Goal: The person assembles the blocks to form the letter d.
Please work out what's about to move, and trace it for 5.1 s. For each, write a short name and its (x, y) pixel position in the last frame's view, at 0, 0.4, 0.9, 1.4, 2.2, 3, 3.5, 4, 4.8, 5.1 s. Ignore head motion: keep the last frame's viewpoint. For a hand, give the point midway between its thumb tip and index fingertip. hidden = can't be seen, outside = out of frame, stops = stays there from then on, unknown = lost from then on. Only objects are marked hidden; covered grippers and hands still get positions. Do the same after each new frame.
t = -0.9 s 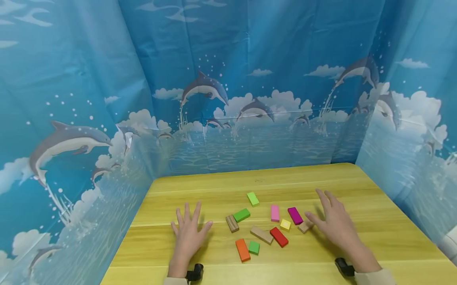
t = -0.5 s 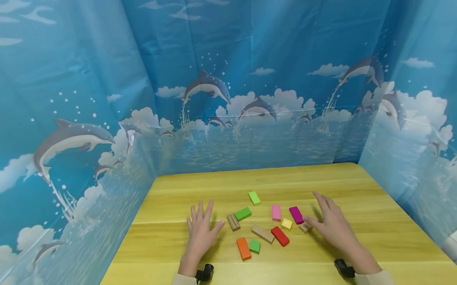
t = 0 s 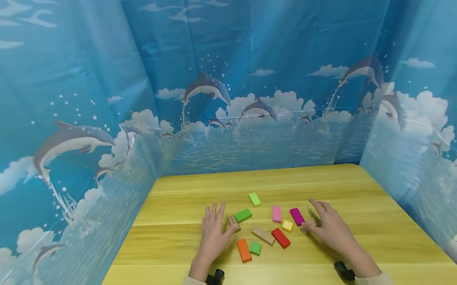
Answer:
plain wooden block: (306, 230) (306, 230) (306, 230) (307, 228) (304, 231) (297, 240) (294, 242) stops
left hand: (241, 212) (252, 215) (269, 219) (281, 226) (293, 234) (301, 247) (305, 254) (305, 255) (295, 241) (286, 232)
right hand: (314, 211) (312, 215) (311, 222) (311, 223) (307, 226) (300, 237) (297, 238) (299, 239) (301, 241) (301, 243)

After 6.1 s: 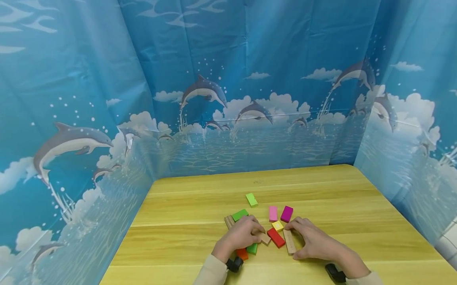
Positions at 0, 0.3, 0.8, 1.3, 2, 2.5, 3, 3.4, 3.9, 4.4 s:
plain wooden block: (264, 237) (264, 238) (264, 235) (266, 234) (277, 250) (276, 239) (274, 227) (274, 220) (278, 221) hidden
red block: (276, 237) (276, 237) (276, 237) (276, 237) (276, 237) (276, 229) (270, 218) (267, 216) (264, 214) (261, 212)
pink block: (273, 214) (273, 214) (273, 214) (273, 214) (273, 214) (273, 214) (273, 211) (274, 205) stops
small yellow block: (278, 226) (278, 226) (278, 226) (278, 226) (278, 226) (281, 224) (282, 221) (287, 218) stops
left hand: (274, 237) (274, 237) (274, 236) (277, 235) (286, 249) (285, 240) (282, 229) (286, 218) (286, 216) unknown

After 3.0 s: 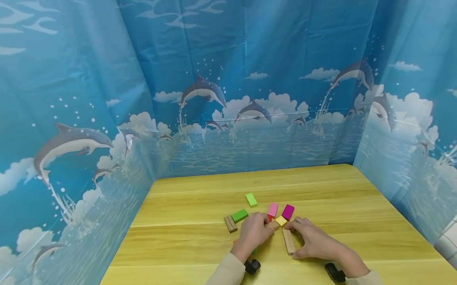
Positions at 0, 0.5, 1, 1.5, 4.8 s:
plain wooden block: (289, 241) (289, 241) (287, 242) (286, 243) (287, 256)
red block: (270, 218) (267, 216) (264, 214) (260, 212) (260, 212)
left hand: (282, 229) (285, 218) (285, 216) unknown
right hand: (297, 242) (296, 242) (296, 242) (295, 242) (301, 200)

